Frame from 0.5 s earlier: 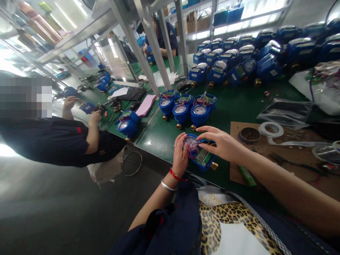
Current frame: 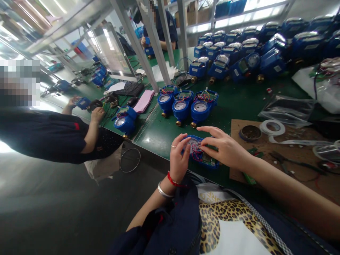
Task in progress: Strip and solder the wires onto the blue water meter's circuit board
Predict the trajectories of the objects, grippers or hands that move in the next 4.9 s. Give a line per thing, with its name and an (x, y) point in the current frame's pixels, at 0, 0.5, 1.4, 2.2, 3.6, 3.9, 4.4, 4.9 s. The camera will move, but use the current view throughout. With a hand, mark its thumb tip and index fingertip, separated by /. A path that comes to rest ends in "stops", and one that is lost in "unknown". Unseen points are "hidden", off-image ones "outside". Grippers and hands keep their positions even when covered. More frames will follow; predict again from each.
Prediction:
green and black wire stripper: (261, 161) (261, 161) (261, 161) (261, 161) (242, 155) (239, 154) stops
left hand: (189, 146)/(191, 139) (190, 143)/(193, 141) (199, 139)/(200, 137) (209, 142)/(208, 141) (210, 143)/(211, 142) (209, 143)/(210, 145) stops
right hand: (203, 148)/(202, 147) (202, 148)/(199, 148) (209, 143)/(208, 141) (209, 143)/(209, 143) (246, 169)/(225, 157) (243, 167)/(224, 161) (241, 167)/(224, 164) (240, 167)/(224, 163)

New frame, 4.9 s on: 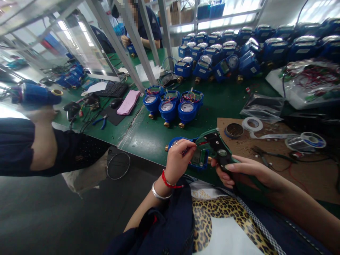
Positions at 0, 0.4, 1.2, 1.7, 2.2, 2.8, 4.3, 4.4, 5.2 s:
green and black wire stripper: (223, 154) (222, 155) (236, 150) (231, 151) (229, 152) (230, 152) (210, 150) (209, 150) (240, 144)
left hand: (196, 148)/(196, 149) (196, 148)/(196, 150) (186, 147)/(189, 136) (183, 142)/(185, 138) (184, 140)/(185, 139) (184, 143)/(184, 139) (191, 141)/(190, 141) stops
right hand: (226, 167)/(212, 164) (225, 168)/(213, 167) (237, 164)/(220, 159) (233, 167)/(216, 160) (232, 168)/(215, 161) (232, 169)/(215, 161) (211, 164)/(201, 163) (211, 164)/(201, 163) (230, 158)/(226, 149)

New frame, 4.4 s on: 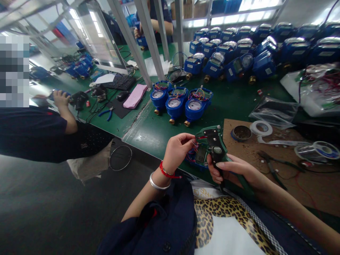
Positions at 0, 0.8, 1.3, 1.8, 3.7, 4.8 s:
blue water meter with open circuit board: (195, 154) (195, 154) (195, 154) (197, 148) (205, 151) (205, 151)
green and black wire stripper: (217, 151) (250, 146) (249, 158) (259, 163) stops
left hand: (199, 140)/(197, 140) (197, 139)/(195, 139) (194, 134)/(192, 136) (191, 135)/(188, 137) (184, 145)/(181, 138) (195, 134)/(194, 134)
right hand: (218, 165)/(207, 163) (238, 160)/(233, 151) (245, 164)/(251, 153) (212, 147)/(206, 140) unknown

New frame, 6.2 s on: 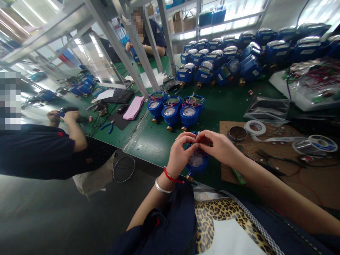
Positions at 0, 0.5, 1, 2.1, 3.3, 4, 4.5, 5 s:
left hand: (199, 145)/(196, 144) (194, 141)/(193, 142) (191, 141)/(190, 143) (193, 143)/(194, 144) (194, 149)/(192, 150) (197, 154)/(198, 152) (193, 148)/(194, 148) (195, 145)/(191, 143)
right hand: (198, 146)/(196, 142) (197, 144)/(196, 143) (197, 147)/(198, 147) (206, 142)/(203, 141) (234, 136)/(235, 125) (231, 142)/(230, 133) (261, 140)/(260, 132) (318, 141)/(313, 139)

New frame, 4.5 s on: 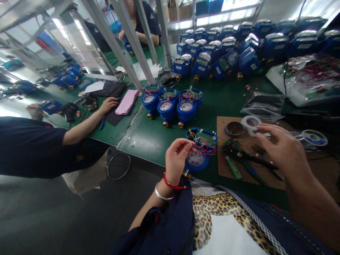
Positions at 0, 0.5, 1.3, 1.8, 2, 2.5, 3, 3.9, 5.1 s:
round tin of brown flux: (234, 130) (234, 130) (238, 124) (204, 143) (203, 144) (216, 132) (229, 127) stops
right hand: (260, 135)/(258, 127) (314, 136)/(308, 134) (230, 134)/(237, 105) (205, 155)/(196, 128) (204, 154)/(194, 129) (214, 145)/(213, 109) (225, 131)/(234, 111) (204, 141)/(203, 140) (215, 139)/(210, 135)

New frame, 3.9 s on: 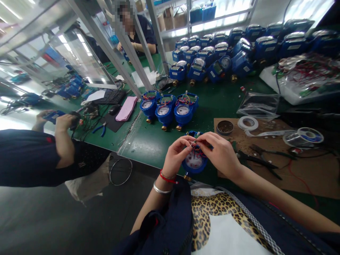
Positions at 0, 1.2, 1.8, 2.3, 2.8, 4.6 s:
right hand: (198, 143)/(198, 142) (209, 141)/(205, 138) unknown

